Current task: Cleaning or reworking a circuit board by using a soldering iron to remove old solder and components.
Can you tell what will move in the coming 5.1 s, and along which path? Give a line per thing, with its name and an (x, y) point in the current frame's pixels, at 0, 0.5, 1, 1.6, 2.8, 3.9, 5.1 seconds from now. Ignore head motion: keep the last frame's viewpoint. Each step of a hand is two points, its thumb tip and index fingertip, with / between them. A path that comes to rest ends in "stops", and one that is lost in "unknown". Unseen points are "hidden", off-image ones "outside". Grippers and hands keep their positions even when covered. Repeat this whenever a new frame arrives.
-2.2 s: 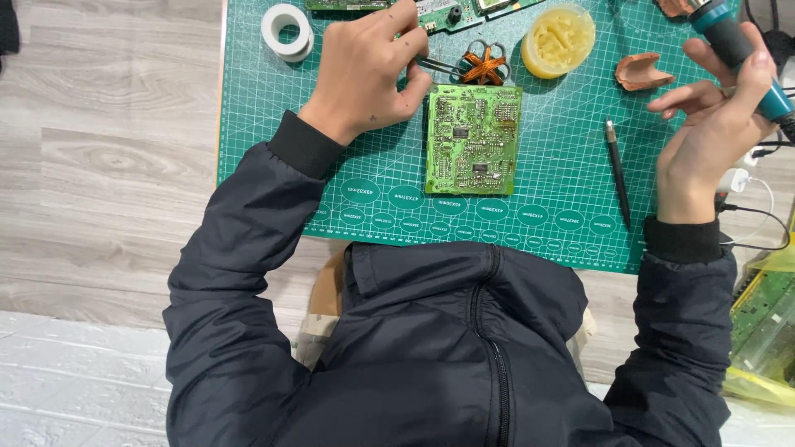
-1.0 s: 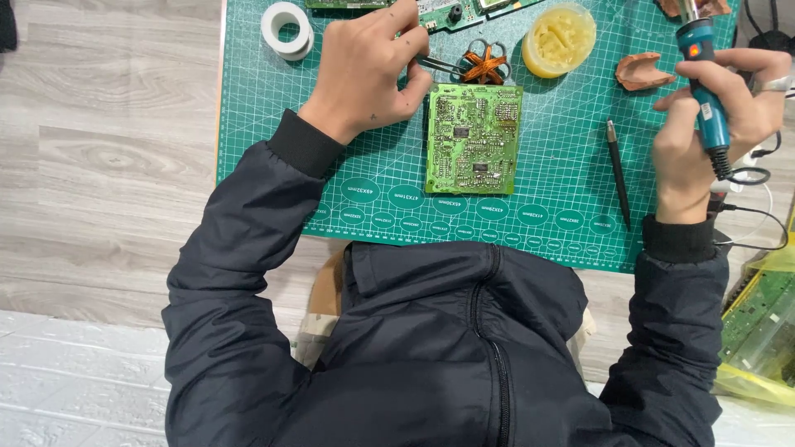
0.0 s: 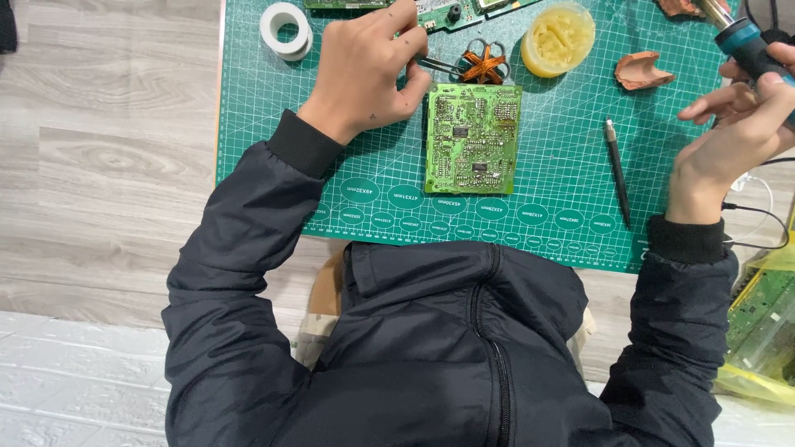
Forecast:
teal-handled soldering iron: (753, 56) (756, 60) (755, 62) (753, 64) (596, 133) stops
right hand: (774, 84)/(776, 45) (781, 91)/(779, 55) (783, 93)/(779, 57) (781, 92)/(777, 56) (615, 120)/(595, 121) (616, 123)/(596, 121) (624, 119)/(600, 122)

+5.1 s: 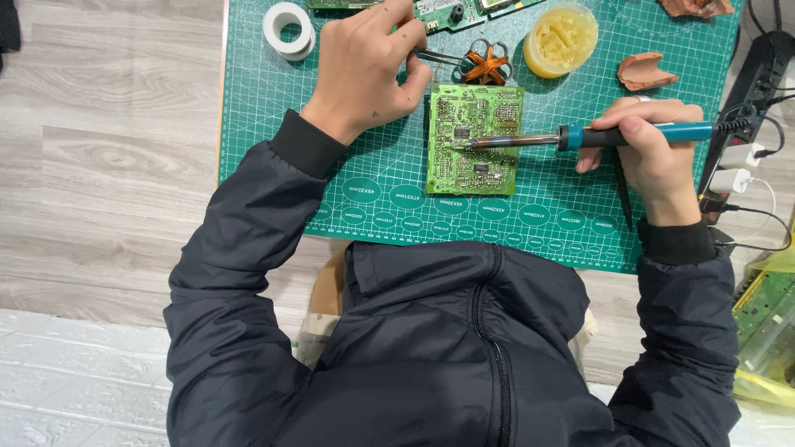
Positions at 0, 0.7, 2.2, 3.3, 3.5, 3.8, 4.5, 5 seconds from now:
teal-handled soldering iron: (599, 137) (599, 136) (611, 131) (739, 60) (738, 59) (731, 56) (718, 60) (729, 63)
right hand: (622, 121)/(599, 124) (623, 118)/(601, 124) (642, 111)/(618, 121) outside/(757, 39) (785, 90)/(758, 36) (776, 79)/(754, 30) (751, 75)/(736, 36) (769, 83)/(744, 40)

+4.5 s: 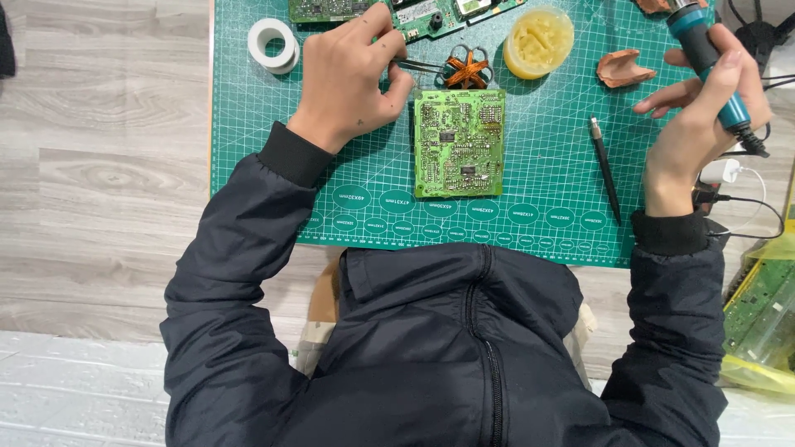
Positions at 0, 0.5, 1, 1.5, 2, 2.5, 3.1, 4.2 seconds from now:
teal-handled soldering iron: (699, 50) (711, 52) (723, 57) (728, 45) (724, 43) (727, 48) (741, 59) (586, 129)
black tweezers: (414, 66) (413, 66) (414, 65) (414, 66) (414, 66) (414, 66) (415, 66) (408, 51)
right hand: (732, 63)/(716, 25) (751, 71)/(726, 29) (770, 82)/(743, 35) (783, 75)/(747, 26) (775, 70)/(746, 21) (783, 72)/(751, 30) outside/(764, 49) (621, 132)/(596, 117)

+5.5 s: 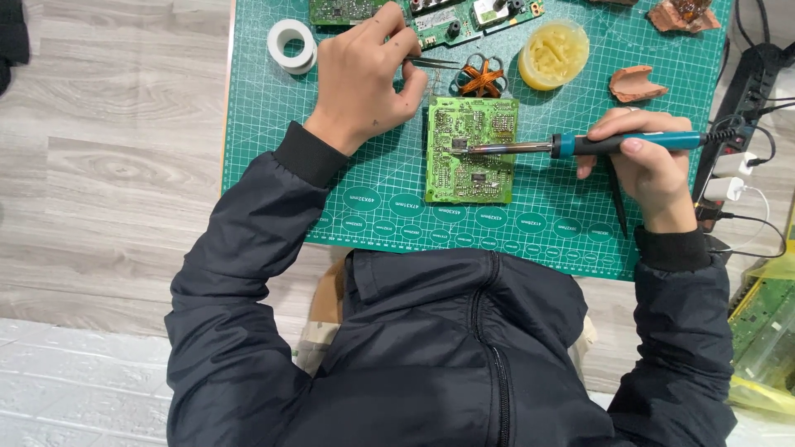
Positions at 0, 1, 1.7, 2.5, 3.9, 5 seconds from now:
teal-handled soldering iron: (591, 145) (592, 147) (593, 146) (597, 147) (627, 129) (629, 128)
black tweezers: (426, 62) (426, 63) (426, 63) (427, 64) (458, 136) (459, 137)
left hand: (408, 57)/(405, 59) (410, 59)/(405, 60) (410, 59)/(405, 60) (410, 59)/(407, 59) (443, 124)/(441, 124) (444, 125)/(443, 123)
right hand: (624, 147)/(597, 135) (627, 148)/(599, 135) (628, 146)/(602, 133) (634, 145)/(606, 133) (677, 88)/(635, 118) (680, 87)/(643, 116)

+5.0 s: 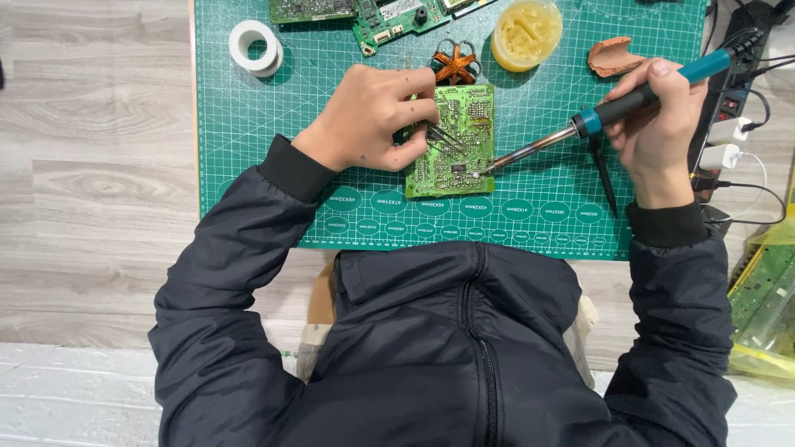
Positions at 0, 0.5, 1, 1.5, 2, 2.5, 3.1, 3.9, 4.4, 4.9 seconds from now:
light green square circuit board: (450, 140) (450, 140) (448, 138) (437, 127) (438, 116) stops
star-shaped copper coil: (456, 63) (456, 63) (455, 62) (440, 50) (439, 41) stops
left hand: (422, 123)/(420, 122) (422, 129)/(420, 127) (419, 139)/(414, 133) (408, 116)/(399, 117) (410, 111)/(408, 110) (410, 116)/(406, 113) (412, 122)/(401, 120) (418, 130)/(414, 128) (419, 131)/(419, 129) (417, 129)/(425, 127)
right hand: (660, 65)/(626, 97) (652, 68)/(616, 99) (654, 71)/(622, 98) (648, 74)/(616, 98) (651, 76)/(616, 97) (644, 71)/(611, 92) (645, 70)/(613, 91) (643, 71)/(609, 92) (645, 73)/(612, 92) (650, 71)/(616, 93)

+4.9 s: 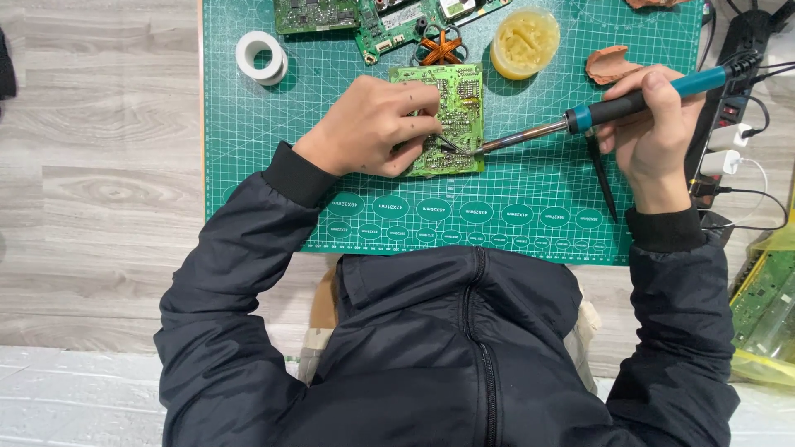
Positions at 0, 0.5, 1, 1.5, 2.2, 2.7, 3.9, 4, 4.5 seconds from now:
teal-handled soldering iron: (606, 110) (607, 112) (604, 113) (608, 112) (610, 112) (618, 111) (621, 108) (624, 108) (618, 113)
right hand: (654, 76)/(619, 97) (655, 76)/(619, 96) (650, 77)/(616, 98) (657, 75)/(621, 96) (658, 76)/(621, 96) (671, 74)/(634, 96) (678, 69)/(639, 95) (679, 70)/(640, 95) (668, 74)/(633, 99)

